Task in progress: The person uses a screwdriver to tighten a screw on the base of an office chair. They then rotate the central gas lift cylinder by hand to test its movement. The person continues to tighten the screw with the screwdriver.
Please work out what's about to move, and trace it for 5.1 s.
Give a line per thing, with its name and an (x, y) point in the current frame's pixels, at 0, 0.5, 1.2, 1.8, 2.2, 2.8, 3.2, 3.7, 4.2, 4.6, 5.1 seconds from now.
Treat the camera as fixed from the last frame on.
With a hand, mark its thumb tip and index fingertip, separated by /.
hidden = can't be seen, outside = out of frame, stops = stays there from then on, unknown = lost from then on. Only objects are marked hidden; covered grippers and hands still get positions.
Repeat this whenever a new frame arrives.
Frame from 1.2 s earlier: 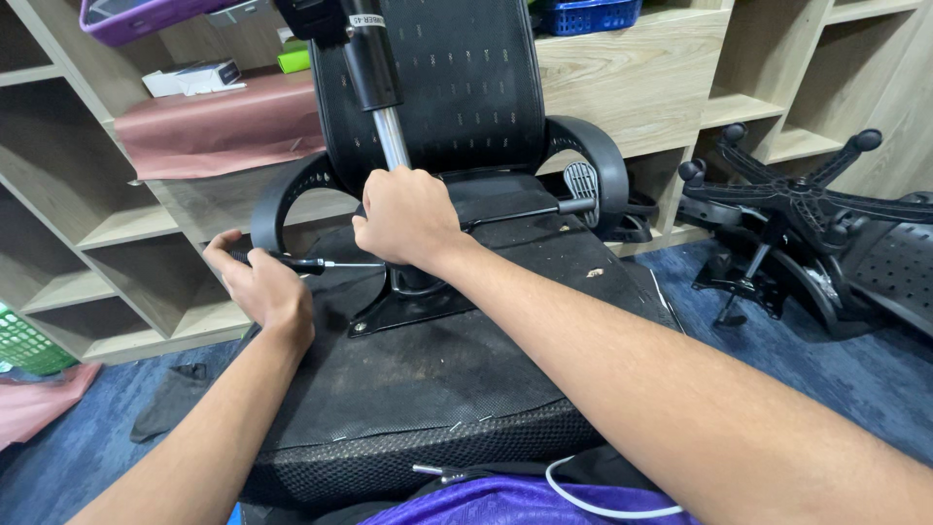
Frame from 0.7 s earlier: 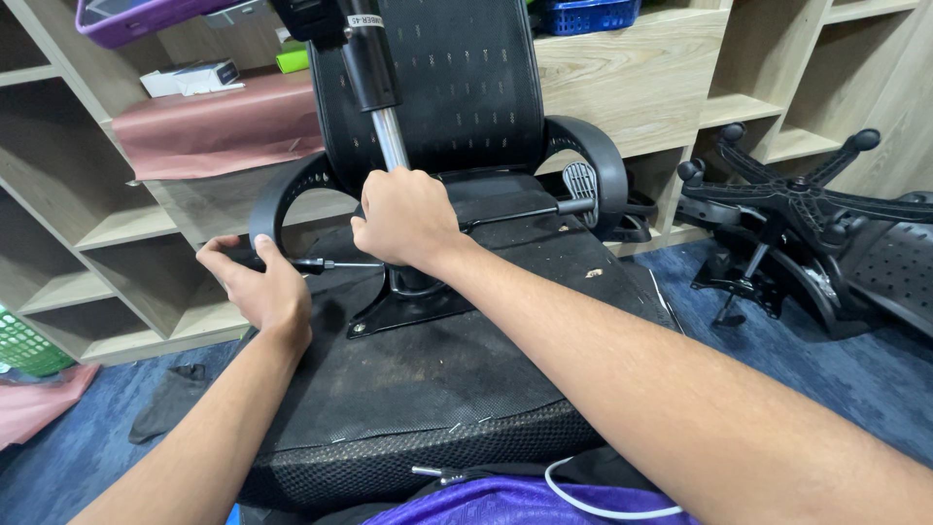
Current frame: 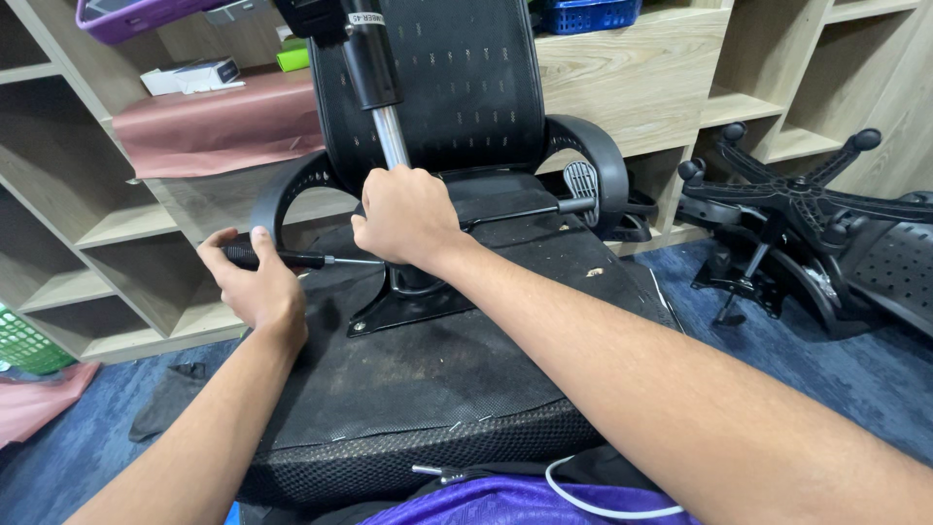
left hand: (257, 235)/(231, 237) (264, 236)/(231, 229) (264, 235)/(221, 219) (276, 242)/(228, 227) (280, 239)/(240, 230) (272, 238)/(242, 235) (276, 246)/(238, 238) (276, 248)/(244, 237) (272, 247)/(241, 231) (268, 255)/(242, 242) (276, 249)/(253, 249)

